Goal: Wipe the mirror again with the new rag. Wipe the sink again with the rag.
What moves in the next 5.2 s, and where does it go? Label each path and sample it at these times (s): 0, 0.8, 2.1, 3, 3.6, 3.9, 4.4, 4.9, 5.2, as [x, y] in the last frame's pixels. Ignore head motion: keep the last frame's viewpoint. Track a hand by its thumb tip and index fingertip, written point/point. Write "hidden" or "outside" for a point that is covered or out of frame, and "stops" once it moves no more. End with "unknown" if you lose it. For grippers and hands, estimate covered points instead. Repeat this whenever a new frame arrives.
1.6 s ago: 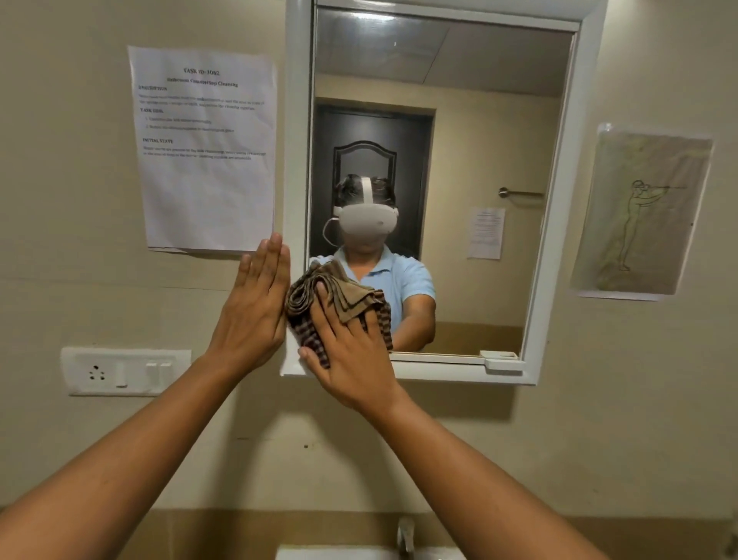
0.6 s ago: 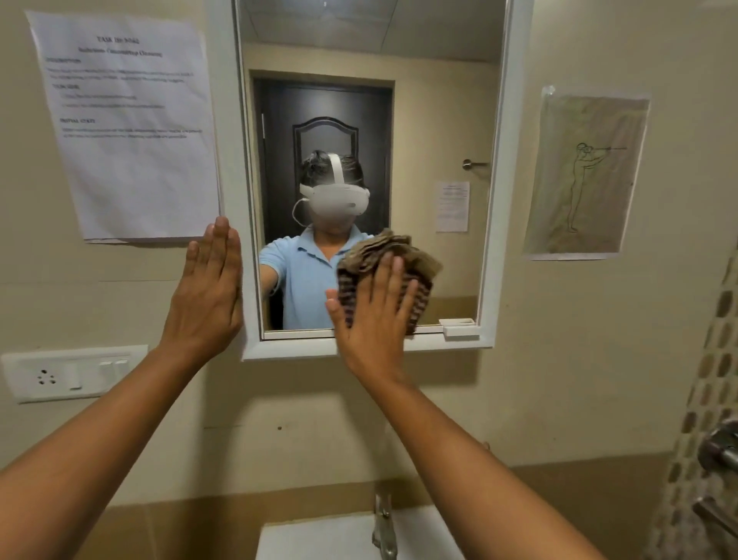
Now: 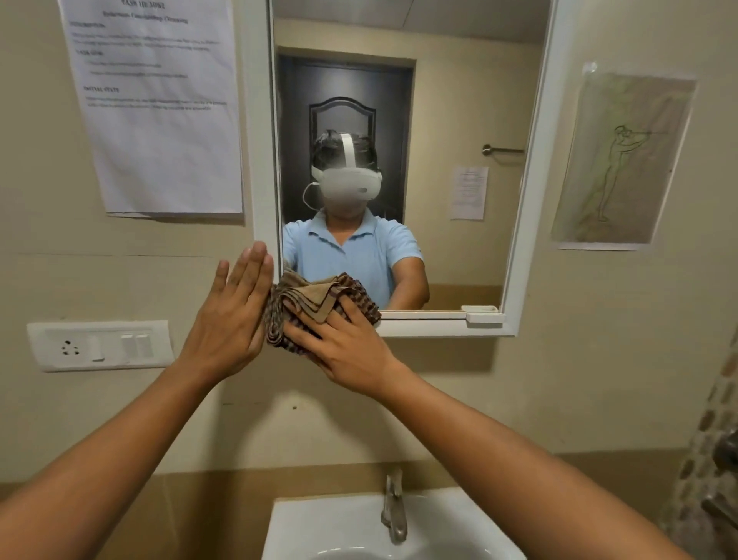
brown checkered rag: [321, 308] [490, 371] [452, 512] [480, 514] [426, 517] [426, 528] [356, 521] [350, 512] [292, 529]
left hand: [265, 307]/[266, 254] [261, 352]/[256, 304] [356, 551]/[332, 511] [352, 542]/[322, 511] [349, 543]/[323, 509] [311, 548]/[305, 513] [286, 558]/[283, 520] outside/[275, 525] outside/[264, 534]
right hand: [312, 343]/[291, 317] [517, 428]/[473, 370] [453, 541]/[447, 500] [468, 534]/[477, 505] [403, 539]/[406, 508] [404, 551]/[405, 521] [333, 546]/[346, 511] [327, 521]/[345, 499] [271, 550]/[278, 521]

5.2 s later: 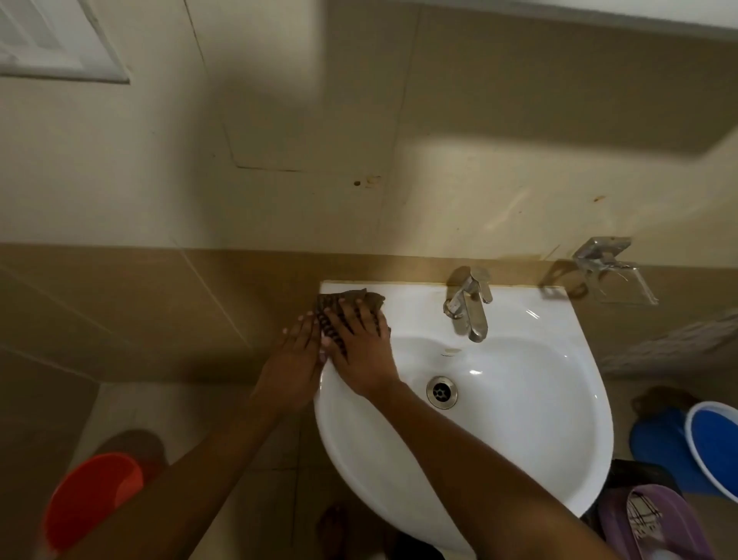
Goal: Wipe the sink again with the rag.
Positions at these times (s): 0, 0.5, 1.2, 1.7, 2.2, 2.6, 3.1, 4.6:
brown checkered rag: [349, 315] [342, 335] [395, 511] [544, 512] [504, 515] [591, 436] [543, 344] [375, 416]
left hand: [321, 349]/[317, 316] [309, 363]/[310, 335] [347, 452]/[342, 410] [369, 489]/[360, 445] [357, 461]/[346, 426] [344, 440]/[338, 391] [339, 410]/[333, 356] [337, 404]/[334, 352]
right hand: [329, 334]/[331, 305] [312, 352]/[326, 317] [374, 559]/[387, 473] [522, 523]/[510, 503] [485, 534]/[482, 502] [562, 462]/[568, 417] [532, 384]/[513, 341] [348, 425]/[356, 391]

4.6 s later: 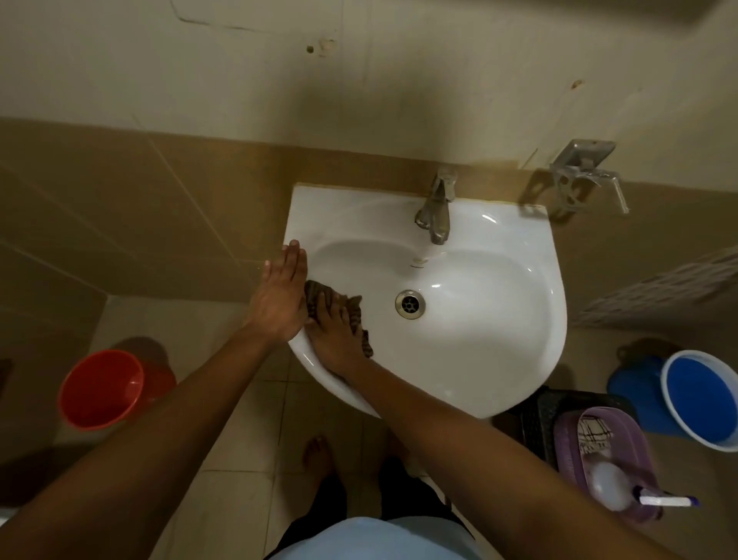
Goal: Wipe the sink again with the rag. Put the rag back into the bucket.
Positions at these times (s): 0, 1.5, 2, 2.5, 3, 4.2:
brown checkered rag: [337, 314] [374, 262] [362, 298] [416, 339] [358, 368] [611, 427]
left hand: [299, 297]/[297, 247] [296, 284]/[299, 243] [295, 284]/[298, 243] [294, 285]/[297, 244] [303, 282]/[302, 244] [613, 414]/[618, 404]
right hand: [309, 317]/[321, 291] [375, 256]/[390, 273] [358, 321]/[354, 293] [404, 355]/[405, 330] [355, 348]/[340, 348] [640, 407]/[642, 410]

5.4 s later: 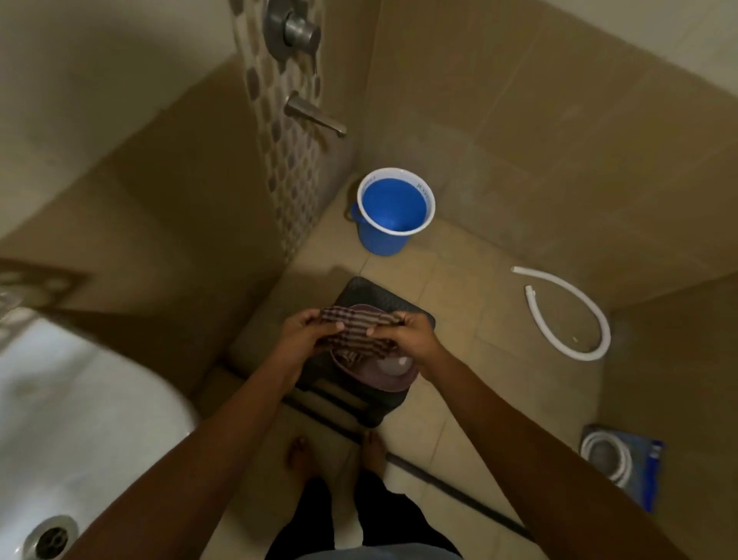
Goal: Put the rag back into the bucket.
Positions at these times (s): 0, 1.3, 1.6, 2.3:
left hand: [341, 328]/[338, 320] [350, 352]/[348, 350] [360, 365]/[353, 348] [357, 364]/[339, 337]
right hand: [367, 334]/[374, 328] [362, 322]/[362, 322] [362, 335]/[358, 330] [355, 340]/[360, 315]

